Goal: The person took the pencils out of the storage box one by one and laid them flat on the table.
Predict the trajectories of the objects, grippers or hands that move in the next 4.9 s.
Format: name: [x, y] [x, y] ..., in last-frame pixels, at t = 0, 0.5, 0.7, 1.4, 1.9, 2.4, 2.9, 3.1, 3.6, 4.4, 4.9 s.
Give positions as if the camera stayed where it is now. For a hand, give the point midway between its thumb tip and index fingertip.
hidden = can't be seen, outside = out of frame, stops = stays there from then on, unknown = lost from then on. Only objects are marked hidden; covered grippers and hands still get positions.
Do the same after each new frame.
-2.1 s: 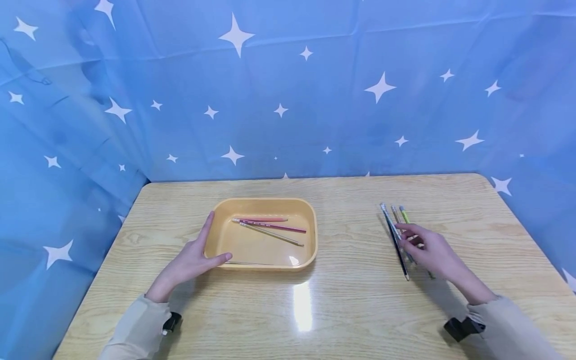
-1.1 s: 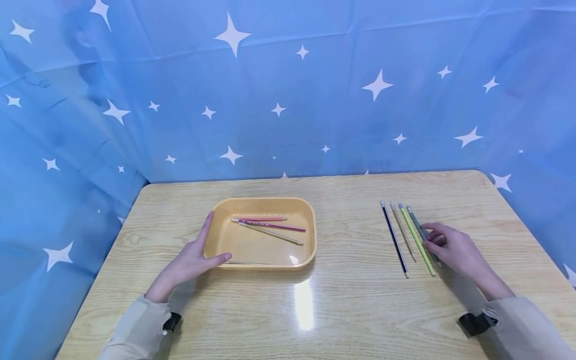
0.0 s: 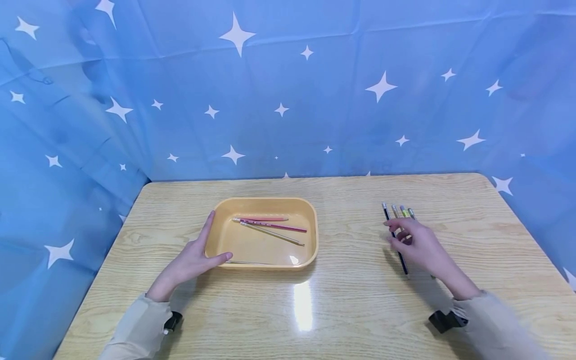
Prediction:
right hand: [394, 232] [363, 229] [357, 228] [323, 224] [301, 229] [287, 230] [278, 228] [277, 225] stops

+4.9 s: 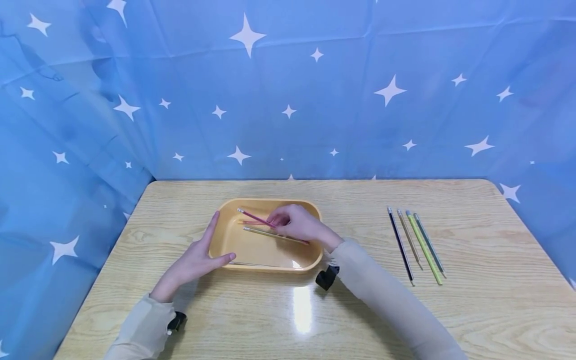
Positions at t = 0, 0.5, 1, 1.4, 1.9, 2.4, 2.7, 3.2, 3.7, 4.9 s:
dark red striped pencil: [275, 226] [281, 227] [305, 223] [324, 228] [353, 238] [391, 241] [417, 244] [441, 245] [442, 248] [442, 250]
right hand: [278, 228] [287, 228] [309, 224] [328, 229] [357, 237] [394, 239] [421, 240] [445, 241] [447, 245] [406, 231]

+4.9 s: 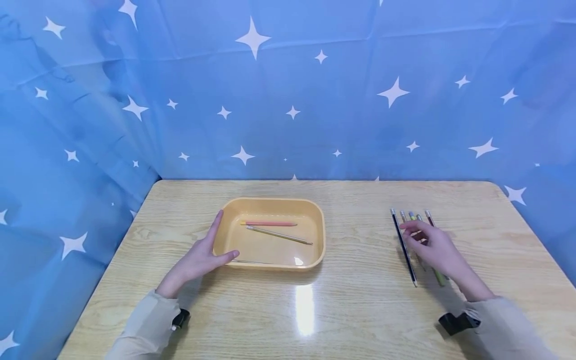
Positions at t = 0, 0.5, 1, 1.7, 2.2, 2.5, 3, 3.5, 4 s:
right hand: [409, 232] [384, 230] [347, 223] [304, 225] [287, 230] [283, 232] [288, 234] [284, 240] [280, 239]

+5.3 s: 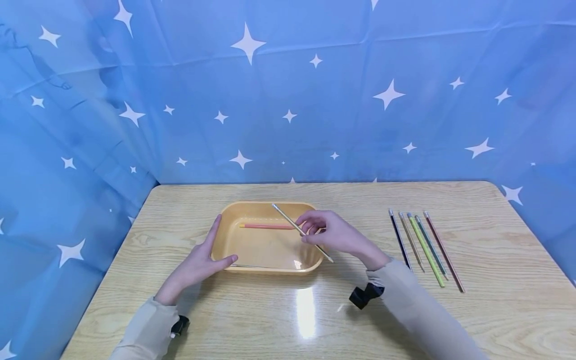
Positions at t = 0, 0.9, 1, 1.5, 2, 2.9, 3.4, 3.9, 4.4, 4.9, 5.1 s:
tan wooden pencil: [302, 233] [350, 241] [353, 241] [378, 243] [391, 244] [376, 244] stops
right hand: [306, 233] [354, 240] [357, 240] [380, 238] [395, 237] [395, 237] [390, 236] [381, 234] [360, 227] [336, 222] [323, 223]

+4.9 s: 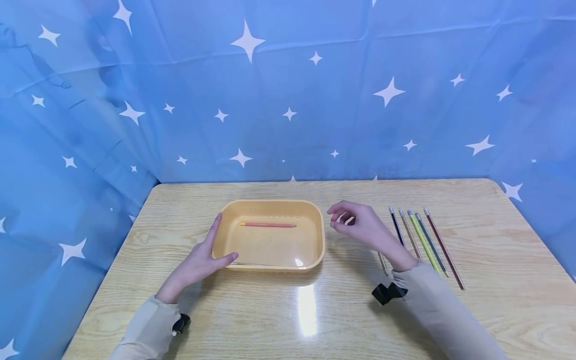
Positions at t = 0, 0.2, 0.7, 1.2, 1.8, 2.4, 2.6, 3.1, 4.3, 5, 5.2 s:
right hand: [337, 220] [324, 221] [298, 228] [285, 233] [275, 229] [275, 232] [275, 232] [278, 229] [277, 238] [278, 234] [282, 232]

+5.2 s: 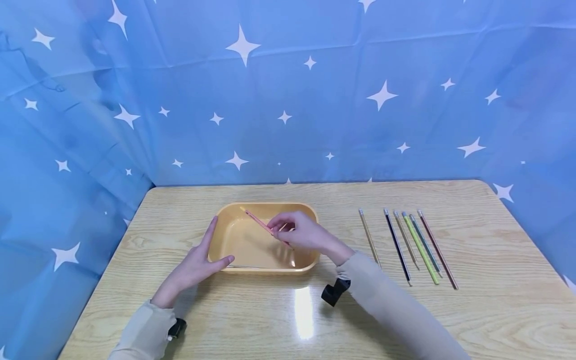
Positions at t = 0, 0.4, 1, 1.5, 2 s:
pink pencil with yellow end: [265, 227] [283, 224] [320, 228] [351, 231] [370, 231]
right hand: [278, 234] [295, 231] [333, 234] [362, 238] [382, 235]

